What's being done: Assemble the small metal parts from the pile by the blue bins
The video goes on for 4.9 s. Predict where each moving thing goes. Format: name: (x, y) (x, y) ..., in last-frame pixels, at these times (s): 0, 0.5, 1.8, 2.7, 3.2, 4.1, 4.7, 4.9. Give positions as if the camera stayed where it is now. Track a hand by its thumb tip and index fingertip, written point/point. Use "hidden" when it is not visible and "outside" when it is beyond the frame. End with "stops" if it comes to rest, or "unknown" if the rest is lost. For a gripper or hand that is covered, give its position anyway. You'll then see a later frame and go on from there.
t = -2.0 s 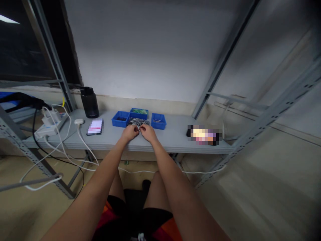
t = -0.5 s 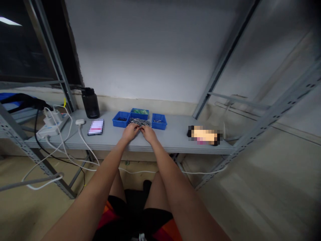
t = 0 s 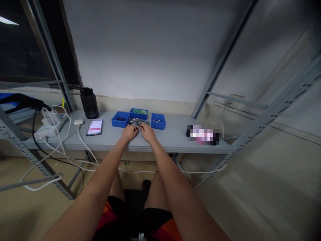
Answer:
left hand: (138, 130)/(138, 130) (136, 118)/(135, 119) (138, 131)/(138, 132) (138, 131)/(139, 131) (136, 130)/(138, 131) (137, 128)/(138, 129) stops

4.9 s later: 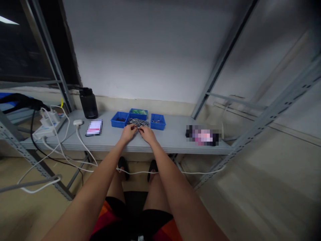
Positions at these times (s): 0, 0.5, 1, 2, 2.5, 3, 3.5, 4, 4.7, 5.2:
left hand: (137, 128)/(138, 128) (136, 128)/(137, 128) (138, 131)/(139, 130) (138, 133)/(139, 134) (136, 129)/(138, 129) (139, 129)/(139, 129) (136, 130)/(137, 130) (136, 129)/(137, 131) (131, 120)/(131, 120) (136, 128)/(136, 128)

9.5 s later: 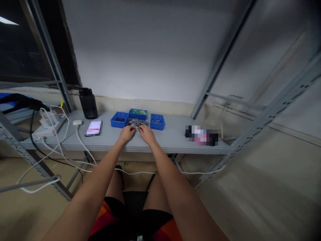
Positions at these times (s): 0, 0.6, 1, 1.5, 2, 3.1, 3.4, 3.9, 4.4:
left hand: (135, 130)/(136, 130) (136, 129)/(137, 129) (135, 131)/(136, 132) (135, 129)/(137, 129) (134, 130)/(136, 130) (134, 123)/(133, 122) (135, 127)/(135, 128) (131, 127)/(133, 125) (131, 126)/(133, 126)

